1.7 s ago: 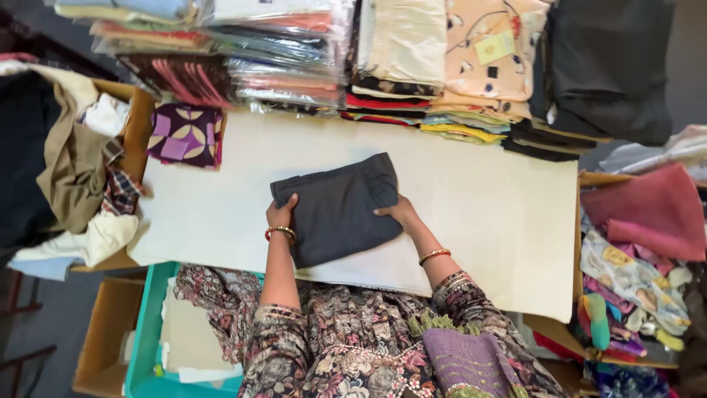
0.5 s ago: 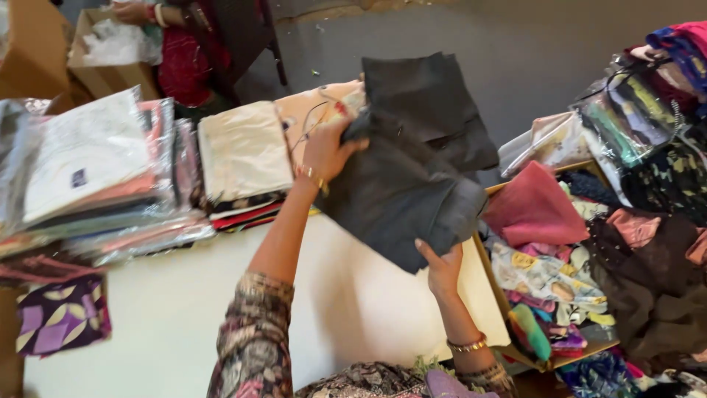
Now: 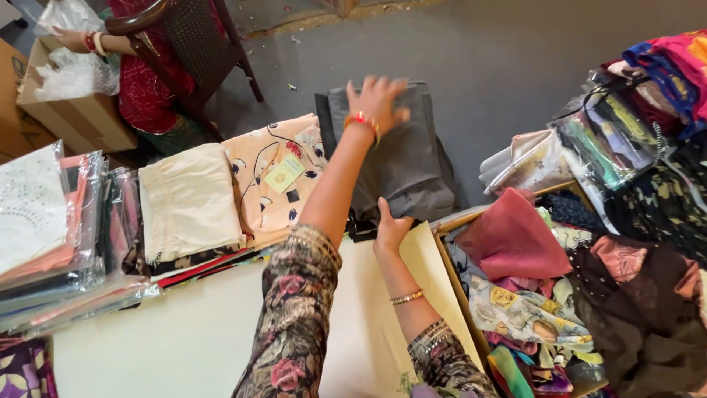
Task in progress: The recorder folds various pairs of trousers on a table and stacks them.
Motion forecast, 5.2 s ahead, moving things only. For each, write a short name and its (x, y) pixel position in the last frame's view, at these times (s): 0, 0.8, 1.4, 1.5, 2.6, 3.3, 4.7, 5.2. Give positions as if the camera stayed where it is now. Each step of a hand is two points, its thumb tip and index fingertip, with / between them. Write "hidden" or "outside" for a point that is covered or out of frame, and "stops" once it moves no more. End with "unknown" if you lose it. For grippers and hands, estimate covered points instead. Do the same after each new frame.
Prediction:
dark grey trousers: (398, 155) (385, 150) (383, 150) (385, 150) (346, 146) stops
left hand: (405, 117)/(405, 82) (386, 147)/(374, 116) (385, 129)/(366, 100) (386, 133)/(367, 103) (326, 317)/(316, 281) outside outside outside
right hand: (384, 197)/(401, 194) (382, 160)/(388, 125) (376, 149)/(392, 107) (376, 149)/(393, 107) (366, 239)/(366, 227) (251, 373)/(238, 328) (214, 385)/(197, 336) (246, 347)/(248, 327)

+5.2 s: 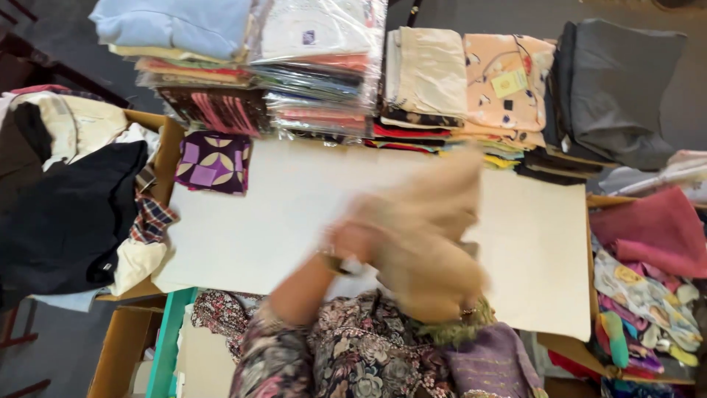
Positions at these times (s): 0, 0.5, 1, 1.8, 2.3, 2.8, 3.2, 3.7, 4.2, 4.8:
khaki trousers: (425, 238) (318, 218) (304, 221) (334, 218) (466, 242) (359, 231) (361, 224) (367, 224) (370, 216) (359, 222)
left hand: (405, 246)/(410, 240) (272, 246)/(260, 232) (337, 236)/(329, 209) (311, 247)/(310, 210) (299, 242)/(302, 226) (327, 241)/(326, 220) (403, 255)/(412, 243) (439, 207)/(443, 182) (448, 200)/(447, 193) (446, 235)/(450, 226)
right hand: (428, 228)/(426, 215) (418, 230)/(436, 199) (339, 280)/(330, 274) (426, 201)/(431, 193) (671, 207)/(671, 201) (486, 214)/(493, 208) (425, 279)/(441, 250) (438, 272)/(439, 257) (449, 256)/(455, 247) (455, 242)/(463, 238)

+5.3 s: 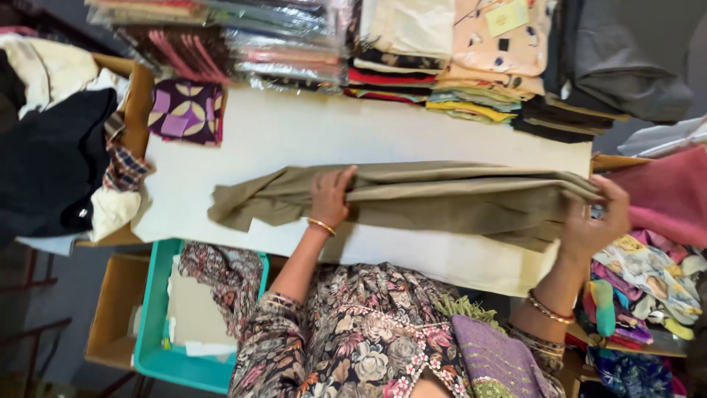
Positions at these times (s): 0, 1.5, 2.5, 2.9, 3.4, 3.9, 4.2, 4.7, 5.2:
khaki trousers: (409, 199) (407, 194) (397, 193) (395, 194) (402, 195) (405, 195) (409, 191) (413, 191) (438, 131)
left hand: (343, 199)/(353, 168) (285, 197)/(281, 189) (262, 178)/(262, 171) (244, 199)/(247, 192) (258, 205)/(263, 193) (259, 202)/(259, 189) (262, 195)/(262, 190) (236, 166)/(233, 163) (201, 126)/(216, 123)
right hand: (572, 185)/(593, 182) (590, 223)/(591, 209) (583, 209)/(587, 198) (578, 211)/(580, 201) (583, 212)/(587, 195) (585, 218)/(585, 200) (586, 216)/(584, 196) (622, 201)/(631, 197) (668, 196)/(675, 199)

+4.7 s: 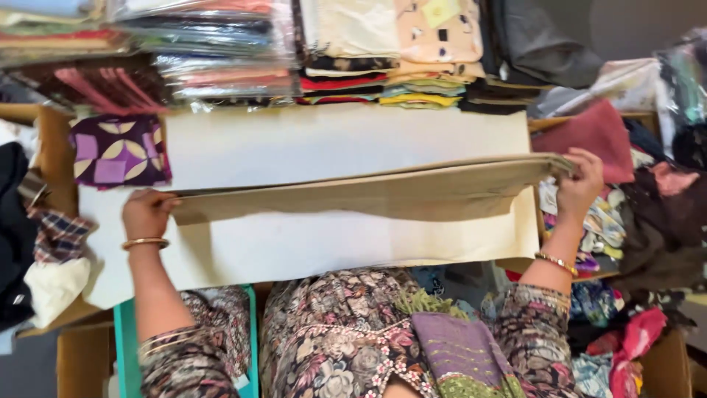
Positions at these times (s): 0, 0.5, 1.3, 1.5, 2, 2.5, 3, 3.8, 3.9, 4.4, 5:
khaki trousers: (370, 190) (382, 128) (358, 195) (366, 195) (363, 196) (362, 200) (357, 204) (364, 195) stops
left hand: (178, 201)/(173, 198) (124, 168)/(142, 161) (206, 239)/(182, 243) (209, 242)/(183, 243) (204, 236)/(198, 247) (218, 239)/(215, 243) (216, 245)/(212, 243) (201, 237)/(207, 251) (199, 238)/(205, 249) (200, 228)/(189, 241) (197, 233)/(186, 242)
right hand: (558, 161)/(565, 157) (594, 151)/(600, 153) (490, 215)/(505, 206) (504, 213)/(519, 206) (508, 219)/(517, 221) (485, 229)/(483, 237) (504, 229)/(493, 234) (504, 215)/(506, 223) (510, 215)/(510, 223) (502, 216)/(492, 223) (498, 223)/(498, 231)

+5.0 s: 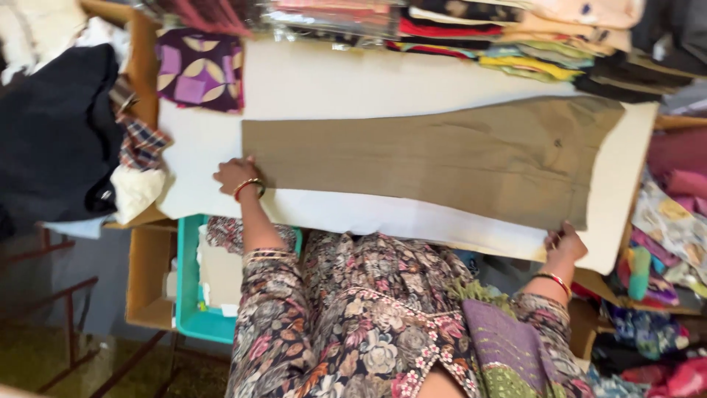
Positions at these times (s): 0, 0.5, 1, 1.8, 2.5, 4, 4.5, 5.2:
khaki trousers: (431, 157) (416, 158) (417, 160) (440, 158) (437, 165) (428, 162) (423, 157) (454, 157)
left hand: (251, 158)/(240, 164) (396, 196)/(410, 169) (348, 177)/(325, 144) (470, 165)/(484, 138) (419, 152)/(412, 122) (332, 173)/(323, 144) (260, 159)/(239, 149) (381, 171)/(371, 154)
right hand: (566, 219)/(563, 228) (401, 205)/(407, 179) (527, 200)/(561, 185) (613, 131)/(620, 110) (544, 131)/(563, 104) (376, 171)/(381, 141) (399, 158)/(407, 136) (410, 147)/(403, 151)

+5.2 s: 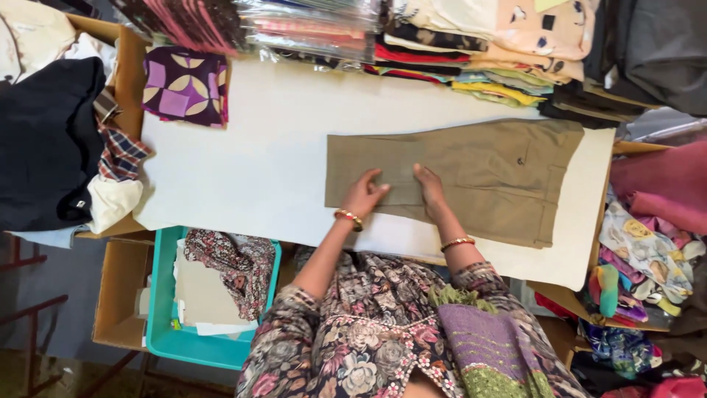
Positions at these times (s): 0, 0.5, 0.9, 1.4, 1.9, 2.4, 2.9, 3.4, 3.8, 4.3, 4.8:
khaki trousers: (458, 177) (461, 179) (454, 178) (393, 171) (395, 174) (401, 174) (409, 172) (411, 176) (421, 169) (440, 172) (438, 174)
left hand: (387, 188)/(378, 172) (341, 179)/(324, 166) (342, 168)/(335, 170) (298, 161)/(292, 147) (329, 193)/(321, 165) (327, 176)/(311, 150) (365, 191)/(365, 162) (310, 176)/(291, 152) (355, 169)/(347, 153) (439, 206)/(437, 190) (418, 212)/(424, 182)
right hand: (416, 165)/(409, 169) (426, 176)/(430, 174) (432, 183)/(450, 164) (400, 203)/(412, 176) (387, 187)/(394, 168) (381, 174)/(404, 143) (395, 180)/(400, 152) (405, 184)/(420, 158) (421, 184)/(433, 166) (459, 185)/(460, 182) (470, 192)/(491, 181)

